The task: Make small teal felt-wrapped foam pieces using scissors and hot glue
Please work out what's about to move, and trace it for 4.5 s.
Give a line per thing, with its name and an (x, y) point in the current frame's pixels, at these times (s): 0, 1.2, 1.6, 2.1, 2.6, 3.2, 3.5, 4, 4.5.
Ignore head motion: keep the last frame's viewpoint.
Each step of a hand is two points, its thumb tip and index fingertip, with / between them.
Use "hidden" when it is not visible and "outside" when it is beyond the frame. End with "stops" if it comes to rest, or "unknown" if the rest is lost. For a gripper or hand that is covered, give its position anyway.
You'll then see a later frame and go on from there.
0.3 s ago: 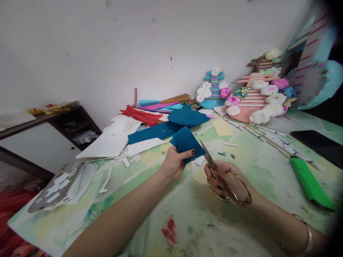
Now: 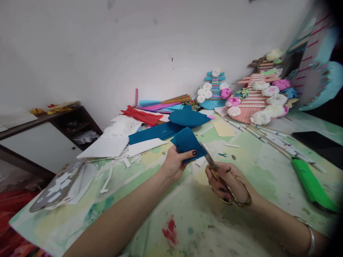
teal felt rectangle: (188, 145) (194, 151) (195, 153) (193, 151) (197, 156) (198, 157) (198, 157) (199, 159) (197, 154)
left hand: (199, 151)/(191, 140) (200, 151)/(195, 145) (201, 153)/(196, 147) (200, 152)/(195, 144) (204, 158)/(200, 150) (206, 160)/(203, 155) (205, 160)/(203, 153) (205, 162)/(203, 152) (195, 148)/(200, 147)
right hand: (217, 162)/(211, 180) (222, 161)/(204, 176) (223, 163)/(210, 179) (217, 163)/(210, 179) (223, 161)/(207, 179) (221, 165)/(215, 182) (219, 164)/(214, 181) (222, 161)/(217, 183) (221, 162)/(209, 181)

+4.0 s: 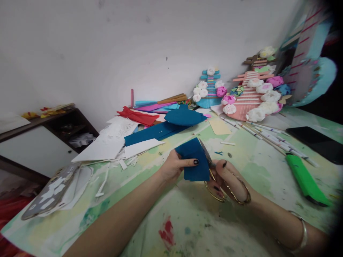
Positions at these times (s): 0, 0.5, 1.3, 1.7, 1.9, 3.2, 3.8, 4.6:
gold-handled scissors: (212, 166) (212, 167) (211, 167) (212, 167) (212, 167) (227, 143) (239, 153) (239, 153)
teal felt rectangle: (194, 158) (192, 154) (194, 161) (196, 163) (197, 164) (158, 155) (184, 152) (204, 172)
small white foam rectangle: hidden hidden hidden hidden hidden (173, 156) (177, 155) (182, 154)
left hand: (200, 162)/(198, 151) (190, 148)/(195, 146) (196, 154)/(196, 158) (197, 155)/(196, 159) (197, 154)/(197, 158) (159, 144)/(161, 145) (181, 145)/(182, 146) (182, 156)/(182, 154)
right hand: (217, 160)/(212, 182) (215, 161)/(204, 180) (215, 163)/(204, 178) (214, 164)/(211, 181) (212, 165)/(215, 183) (228, 153)/(227, 150) (208, 162)/(205, 146) (205, 176)/(199, 165)

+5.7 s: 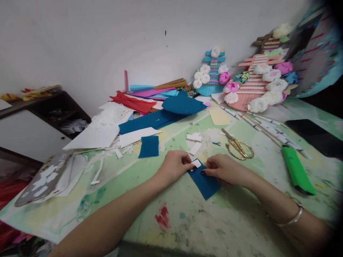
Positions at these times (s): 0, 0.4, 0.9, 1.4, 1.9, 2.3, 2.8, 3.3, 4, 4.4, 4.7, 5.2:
teal felt rectangle: (205, 180) (204, 179) (203, 180) (207, 180) (208, 173) stops
small white foam rectangle: (196, 164) (196, 164) (195, 165) (196, 165) (198, 164) (197, 163) (197, 158) (210, 180) (216, 195) stops
blue hot glue gun: hidden hidden hidden outside outside outside hidden hidden (298, 255) (308, 256) (297, 254) outside
left hand: (196, 167)/(192, 167) (196, 166)/(193, 166) (189, 157)/(190, 162) (199, 176)/(195, 163) (197, 169)/(196, 164) (198, 166)/(196, 163) (199, 162)/(198, 158) (211, 188)/(216, 180) (215, 204)/(223, 195) stops
right hand: (205, 172)/(211, 175) (206, 172)/(213, 176) (207, 172)/(212, 175) (217, 172)/(218, 175) (223, 183)/(223, 184) (342, 198)/outside unknown

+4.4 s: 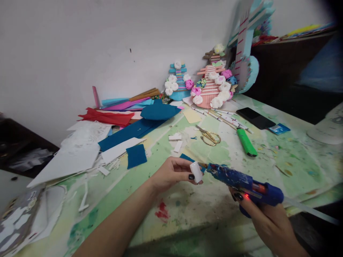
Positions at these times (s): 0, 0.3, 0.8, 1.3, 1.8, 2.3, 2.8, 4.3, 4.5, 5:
small white foam rectangle: (196, 172) (197, 173) (197, 173) (197, 172) (196, 171) (192, 165) (191, 163) (195, 171) (197, 173) (197, 174)
blue hot glue gun: (247, 186) (244, 188) (245, 191) (246, 187) (245, 189) (246, 191) (244, 194) (245, 191) (244, 192) (244, 194)
left hand: (196, 179)/(201, 173) (197, 179)/(201, 171) (197, 179)/(202, 173) (197, 178)/(201, 175) (197, 176)/(201, 172) (193, 171)/(196, 164) (192, 169)/(195, 161) (196, 177)/(199, 170) (197, 180)/(200, 173) (198, 182)/(200, 175)
right hand: (236, 193)/(229, 182) (234, 198)/(228, 189) (234, 201)/(230, 188) (236, 196)/(230, 186) (236, 197)/(231, 189) (236, 200)/(230, 185) (236, 204)/(229, 187) (234, 201)/(229, 185) (235, 203)/(228, 186) (233, 206)/(228, 187)

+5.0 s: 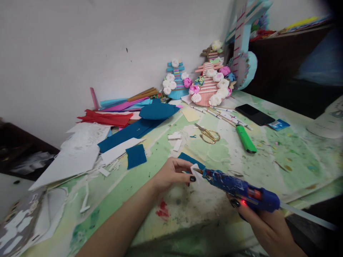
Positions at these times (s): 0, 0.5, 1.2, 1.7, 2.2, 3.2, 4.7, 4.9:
small white foam rectangle: (196, 173) (194, 170) (191, 164) (192, 167) (194, 172) (193, 169) (190, 163) (191, 164)
blue hot glue gun: (243, 191) (244, 192) (245, 194) (246, 195) (242, 193) (245, 194) hidden (303, 164)
left hand: (197, 180)/(199, 173) (195, 177)/(197, 173) (191, 169)/(194, 164) (192, 172)/(195, 168) (196, 179)/(198, 173) (194, 175)/(196, 168) (193, 170)/(191, 159) (195, 172)/(192, 160)
right hand: (233, 203)/(228, 184) (233, 204)/(226, 185) (236, 206)/(228, 187) (235, 204)/(227, 197) (233, 203)/(227, 191) (237, 204)/(231, 190) unknown

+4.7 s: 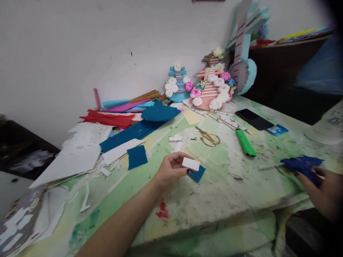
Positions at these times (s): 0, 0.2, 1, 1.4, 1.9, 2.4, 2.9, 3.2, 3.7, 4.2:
teal felt rectangle: (197, 173) (197, 173) (197, 173) (197, 173) (185, 165) (191, 168) stops
small white foam rectangle: (191, 164) (192, 166) (198, 171) (199, 171) (197, 149) (178, 161) stops
left hand: (194, 171)/(192, 161) (195, 173)/(193, 161) (201, 181)/(197, 168) (202, 182)/(198, 166) (218, 200)/(206, 175) (223, 203)/(197, 174) (207, 185)/(196, 175) (206, 187)/(199, 175) (211, 189)/(201, 177) (212, 189)/(202, 177)

